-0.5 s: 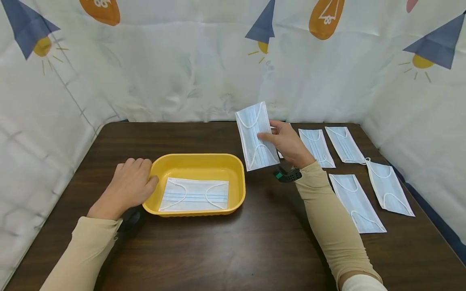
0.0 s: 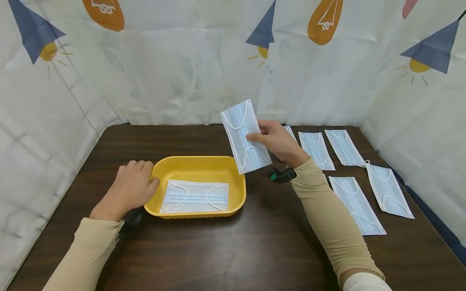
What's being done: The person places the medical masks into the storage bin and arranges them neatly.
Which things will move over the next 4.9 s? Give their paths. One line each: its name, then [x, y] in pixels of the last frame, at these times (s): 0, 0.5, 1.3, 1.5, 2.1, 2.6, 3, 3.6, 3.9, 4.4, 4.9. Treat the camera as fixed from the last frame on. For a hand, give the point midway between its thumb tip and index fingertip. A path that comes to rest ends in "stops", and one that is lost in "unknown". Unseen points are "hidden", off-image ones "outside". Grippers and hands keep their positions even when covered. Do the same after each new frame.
light blue medical mask: [245, 137] [231, 143] [212, 157] [208, 161] [199, 176] [198, 183] [199, 188] [199, 190] [199, 191] stops
right hand: [239, 132] [223, 137] [205, 153] [200, 158] [188, 172] [186, 179] [187, 183] [188, 184] [188, 186] stops

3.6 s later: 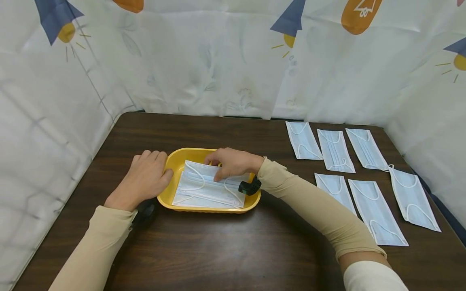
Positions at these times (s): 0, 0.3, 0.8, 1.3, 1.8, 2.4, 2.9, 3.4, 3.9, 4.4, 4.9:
right hand: [201, 177] [201, 179] [201, 179] [199, 180] [196, 182] [196, 179] [208, 169] [227, 158] [249, 151] [270, 150] [294, 152]

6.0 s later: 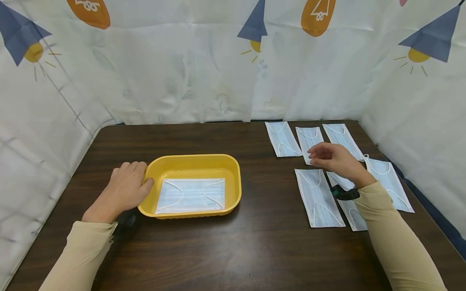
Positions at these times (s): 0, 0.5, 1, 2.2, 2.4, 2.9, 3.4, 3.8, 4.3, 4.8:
right hand: [305, 158] [306, 165] [307, 169] [306, 173] [306, 173] [308, 172] [307, 173] [308, 174] [308, 173] [304, 167]

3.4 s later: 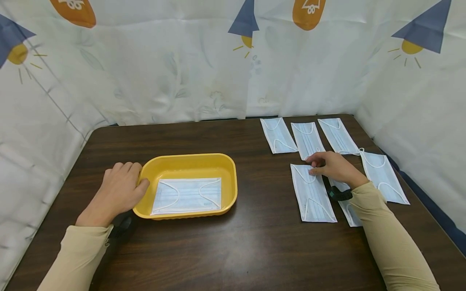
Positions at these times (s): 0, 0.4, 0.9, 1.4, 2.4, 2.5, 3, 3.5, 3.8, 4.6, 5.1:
light blue medical mask: [313, 193] [313, 193] [314, 193] [312, 191] [309, 187] [309, 187] [303, 186] [304, 187] [301, 184] [291, 176] [284, 173]
right hand: [303, 168] [304, 169] [303, 169] [300, 163] [299, 165] [297, 164] [299, 172] [299, 173] [297, 169] [288, 161] [280, 156]

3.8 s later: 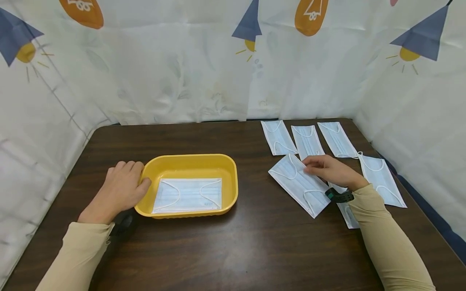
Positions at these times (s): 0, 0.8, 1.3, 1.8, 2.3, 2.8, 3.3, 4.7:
light blue medical mask: [301, 185] [291, 177] [284, 174] [277, 169] [270, 162] [256, 156] [242, 153] [201, 160]
right hand: [297, 171] [288, 163] [280, 158] [272, 153] [265, 146] [251, 140] [235, 136] [193, 145]

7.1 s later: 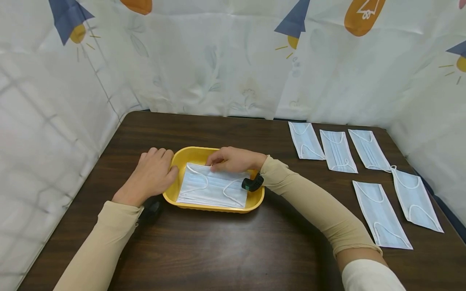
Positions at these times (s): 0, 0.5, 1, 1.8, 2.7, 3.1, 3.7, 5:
right hand: [201, 171] [201, 175] [200, 173] [198, 168] [215, 157] [228, 147] [258, 132] [298, 116]

